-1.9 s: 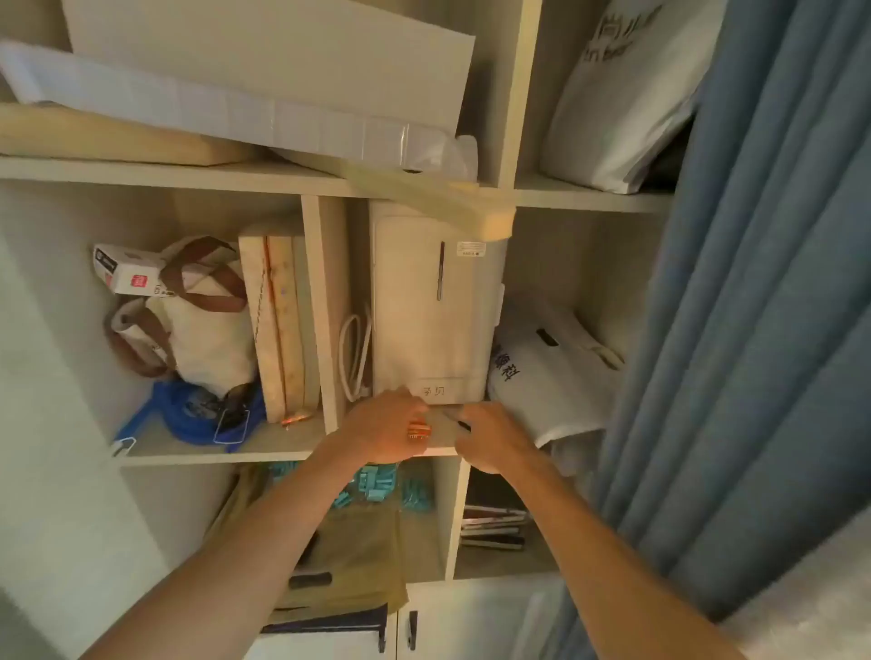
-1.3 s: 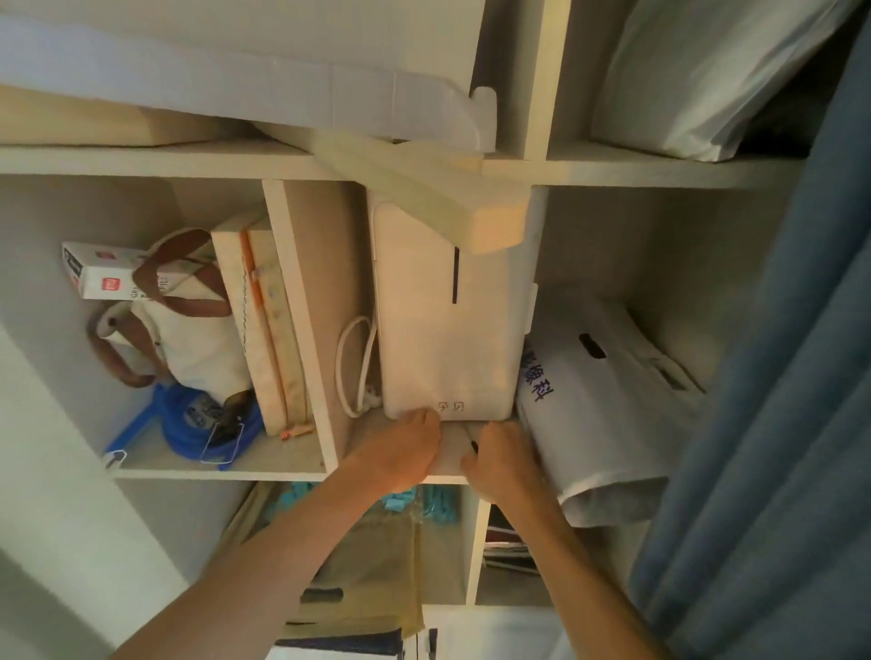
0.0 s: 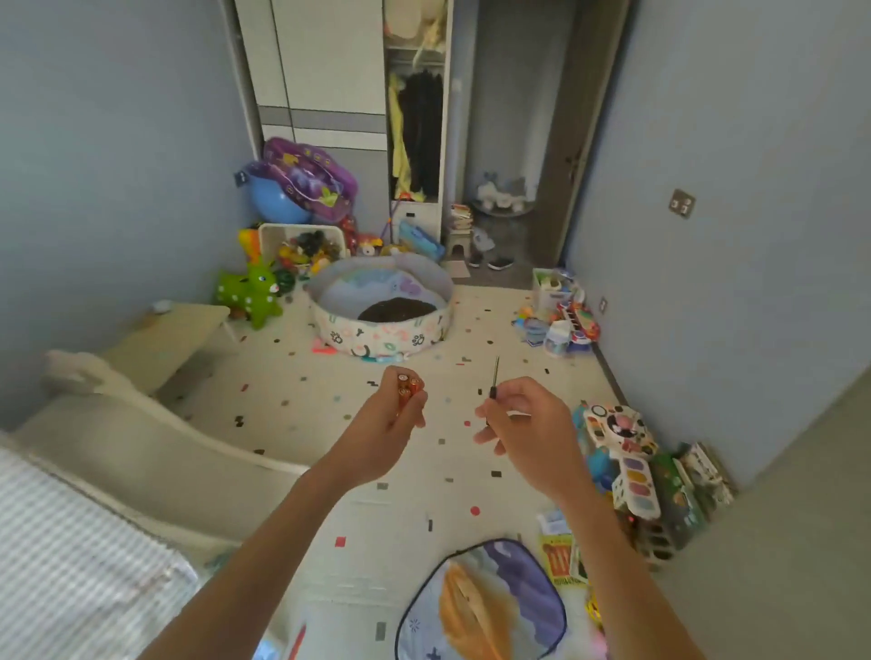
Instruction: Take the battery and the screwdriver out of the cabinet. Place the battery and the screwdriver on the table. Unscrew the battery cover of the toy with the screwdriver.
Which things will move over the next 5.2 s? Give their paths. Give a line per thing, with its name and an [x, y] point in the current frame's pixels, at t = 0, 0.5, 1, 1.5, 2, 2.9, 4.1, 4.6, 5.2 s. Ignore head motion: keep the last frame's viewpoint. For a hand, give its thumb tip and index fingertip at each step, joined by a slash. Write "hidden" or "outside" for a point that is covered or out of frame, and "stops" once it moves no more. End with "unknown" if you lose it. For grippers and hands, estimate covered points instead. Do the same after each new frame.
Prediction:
small black-handled screwdriver: [494, 386] [379, 258] [312, 199] [250, 171] [178, 177] [159, 279] [182, 309] [183, 297] [197, 294]
white plastic toy airplane: [162, 306] [162, 306] [162, 306] [162, 306] [162, 306] [162, 306] [162, 306] [162, 306] [194, 311]
white battery cover: hidden hidden hidden hidden hidden hidden [169, 299] [163, 303] [192, 306]
left hand: [421, 390]/[420, 396] [344, 261]/[345, 264] [285, 199]/[285, 205] [232, 178]/[234, 182] [167, 180]/[167, 182] [155, 290]/[153, 292] [178, 320]/[158, 321] [175, 304]/[154, 303] [203, 308]/[188, 305]
right hand: [491, 402]/[494, 401] [378, 267]/[381, 265] [313, 207]/[313, 204] [252, 178]/[252, 174] [181, 182]/[184, 179] [163, 282]/[164, 279] [184, 311]/[186, 309] [186, 296]/[184, 297] [200, 289]/[199, 292]

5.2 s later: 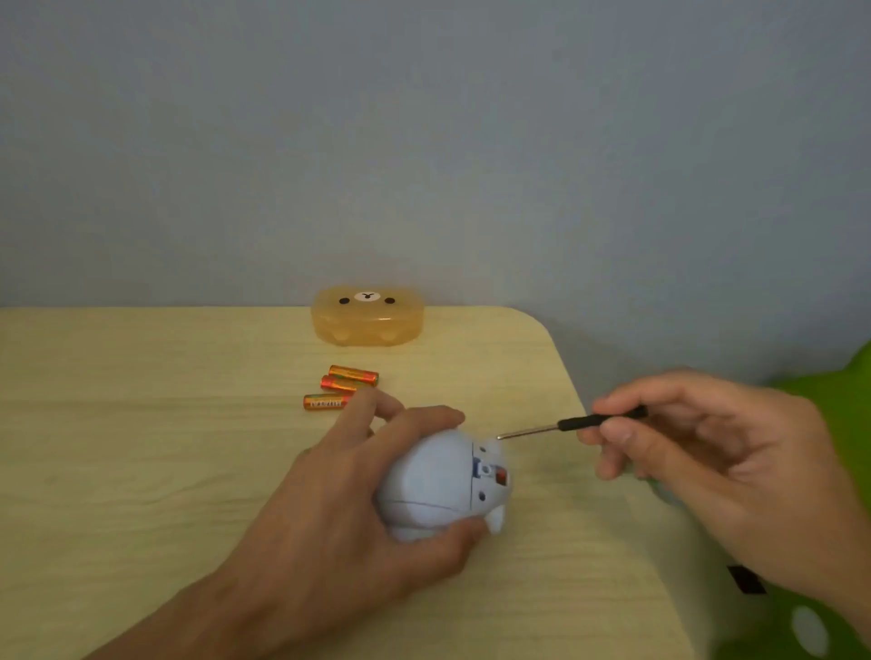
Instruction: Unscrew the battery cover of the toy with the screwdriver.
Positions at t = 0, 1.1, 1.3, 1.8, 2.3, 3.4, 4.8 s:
small black-handled screwdriver: [572, 425] [497, 513] [504, 506] [500, 497] [497, 510] hidden [506, 446]
white plastic toy airplane: [438, 486] [403, 502] [399, 498] [397, 493] [398, 494] [406, 498] [418, 515]
white battery cover: [429, 472] [396, 513] [392, 507] [387, 503] [388, 504] [388, 502] [439, 335]
left hand: [489, 544]/[468, 417] [447, 575]/[430, 450] [446, 573]/[429, 452] [443, 562]/[420, 444] [439, 562]/[420, 447] [436, 579]/[423, 445] [452, 366]/[485, 297]
right hand: [633, 413]/[608, 413] [519, 500]/[544, 511] [513, 503]/[505, 474] [520, 496]/[502, 493] [499, 501]/[546, 536] [453, 568]/[434, 441] [470, 551]/[446, 459]

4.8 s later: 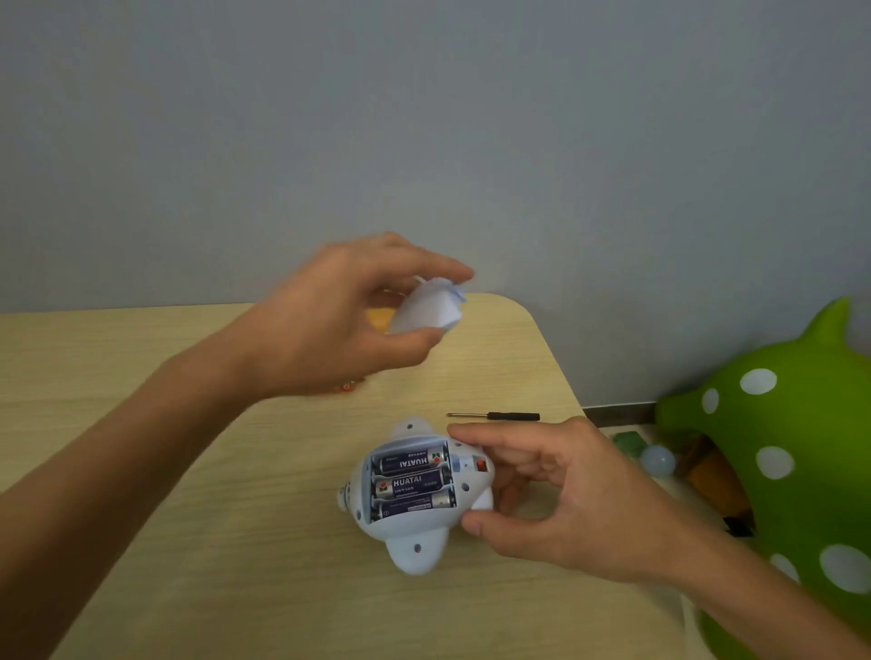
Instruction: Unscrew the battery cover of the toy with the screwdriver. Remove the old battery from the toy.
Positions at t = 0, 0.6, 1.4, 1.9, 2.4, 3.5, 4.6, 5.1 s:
white plastic toy airplane: [415, 487] [424, 491] [421, 489] [437, 506] [437, 506] [437, 506] [430, 487] [428, 505]
white battery cover: [427, 309] [474, 363] [467, 364] stops
translucent orange bear case: [380, 318] [380, 318] [380, 318] [380, 318] [351, 295] [155, 481] [154, 489] [154, 489]
dark purple AA battery: [410, 461] [410, 461] [410, 461] [410, 461] [410, 461] hidden [410, 470] [395, 476]
left hand: [441, 337]/[468, 272] [471, 369]/[491, 337] [420, 548]/[436, 432] [344, 321]/[351, 268] [333, 320]/[350, 269] [126, 380]/[182, 394] [438, 492]/[452, 455] [434, 476]/[425, 471]
right hand: [466, 507]/[439, 423] [479, 513]/[452, 425] [469, 534]/[442, 430] [396, 341]/[408, 281] [380, 330]/[397, 286] [244, 556]/[299, 469] [464, 530]/[444, 424] [457, 532]/[436, 438]

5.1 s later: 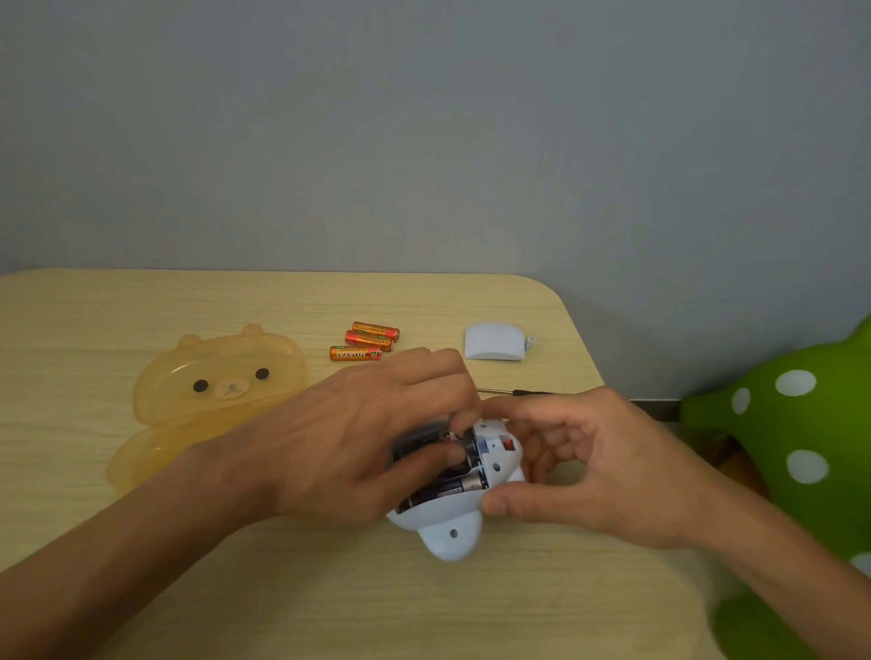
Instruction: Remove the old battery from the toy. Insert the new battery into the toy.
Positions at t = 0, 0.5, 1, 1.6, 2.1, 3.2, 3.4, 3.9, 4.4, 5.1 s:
dark purple AA battery: [425, 438] [253, 370] [255, 393] [257, 424] stops
dark purple AA battery: [446, 469] [446, 469] [446, 469] [446, 469] [418, 471] [256, 430] [249, 442] stops
dark purple AA battery: [444, 490] [444, 490] [444, 490] [444, 490] [444, 490] [444, 490] [444, 490] [428, 493] [435, 476] [272, 426]
left hand: [462, 442]/[453, 436] [280, 373]/[297, 353] [309, 424]/[317, 401] [465, 524]/[458, 464] [475, 519]/[447, 463] [281, 445]/[291, 428] [333, 448]/[338, 429] [446, 532]/[469, 490] [443, 495]/[437, 467] [278, 448]/[284, 438]
right hand: [482, 497]/[464, 407] [473, 502]/[451, 390] [473, 505]/[450, 401] [467, 498]/[452, 403] [465, 507]/[449, 413] [465, 515]/[443, 416] [467, 512]/[444, 410] [472, 512]/[457, 409] [468, 509]/[451, 411] [462, 515]/[437, 415]

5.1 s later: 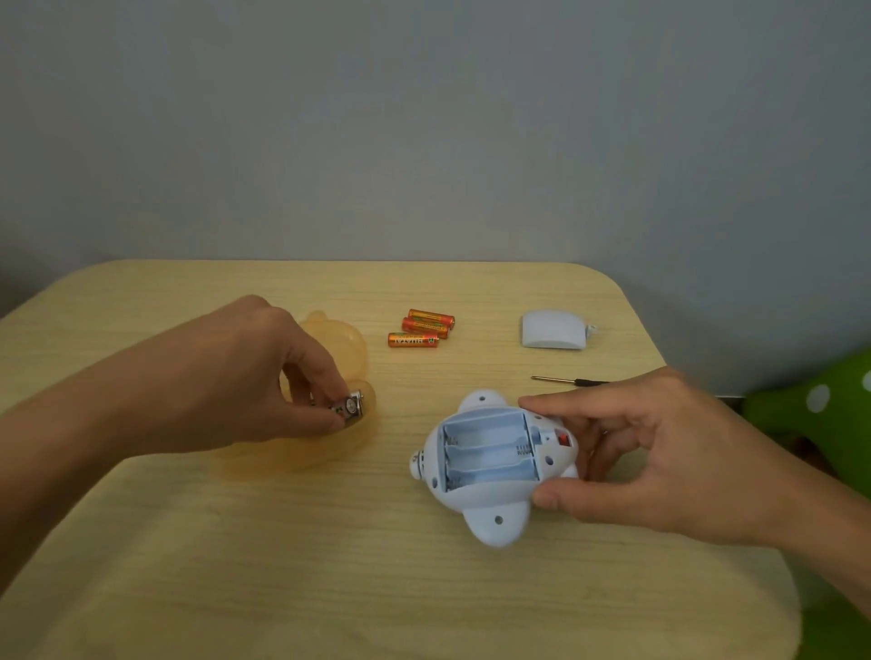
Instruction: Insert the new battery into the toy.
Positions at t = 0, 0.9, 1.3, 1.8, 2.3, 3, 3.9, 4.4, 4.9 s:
white plastic toy airplane: [494, 457] [499, 462] [501, 465] [504, 465] [499, 464] [504, 471] stops
orange AA battery: [431, 317] [432, 321] [447, 287] [498, 416] [507, 441] [514, 447] stops
orange AA battery: [425, 328] [425, 328] [425, 328] [425, 328] [425, 328] [428, 329] [504, 466] stops
dark purple AA battery: [343, 407] [340, 436] stops
left hand: [349, 429]/[355, 420] [436, 304]/[451, 301] [451, 285]/[474, 269] [483, 414]/[501, 392] [497, 442]/[499, 438] [422, 315]/[437, 306] [486, 480]/[496, 470] [500, 445]/[510, 441] [430, 331]/[438, 316]
right hand: [541, 501]/[505, 401] [543, 498]/[516, 409] [544, 504]/[515, 407] [549, 501]/[515, 410] [542, 492]/[523, 440] [549, 504]/[522, 427] [547, 504]/[516, 428] stops

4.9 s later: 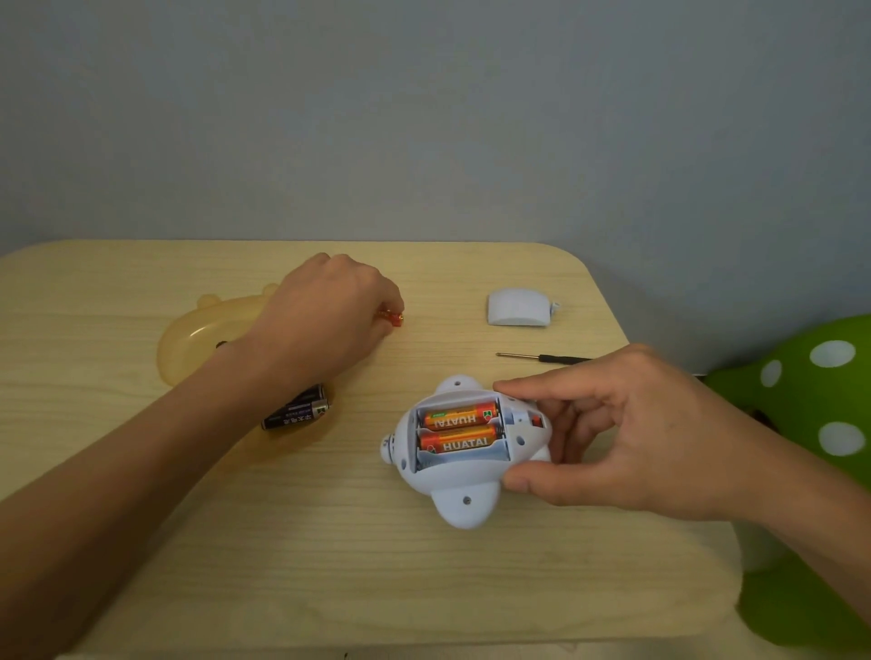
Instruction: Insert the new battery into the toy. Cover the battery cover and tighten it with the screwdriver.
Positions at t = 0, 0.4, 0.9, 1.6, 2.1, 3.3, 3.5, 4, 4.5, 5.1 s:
white plastic toy airplane: [465, 442] [464, 442] [467, 445] [481, 418] [475, 408] [489, 411] [489, 414] [478, 409] stops
white battery cover: [520, 308] [520, 308] [520, 308] [520, 308] [520, 308] [505, 400] [499, 403] [489, 401] [482, 398] [481, 404]
orange AA battery: [388, 318] [478, 354] [466, 455] [477, 433] [477, 433] hidden hidden hidden hidden hidden
left hand: [395, 310]/[404, 295] [467, 364]/[487, 330] [488, 454]/[502, 443] [418, 463]/[456, 375] [447, 467]/[457, 342] [466, 456]/[470, 350] [464, 460]/[468, 357] [451, 453]/[457, 348] [473, 447]/[475, 344] [464, 447]/[472, 348]
right hand: [507, 476]/[476, 394] [504, 475]/[474, 390] [505, 478]/[479, 384] [528, 465]/[504, 366] [544, 383]/[521, 308] [527, 450]/[497, 357] [519, 452]/[492, 363] [502, 439]/[497, 347] [497, 451]/[490, 341] [543, 399]/[518, 389]

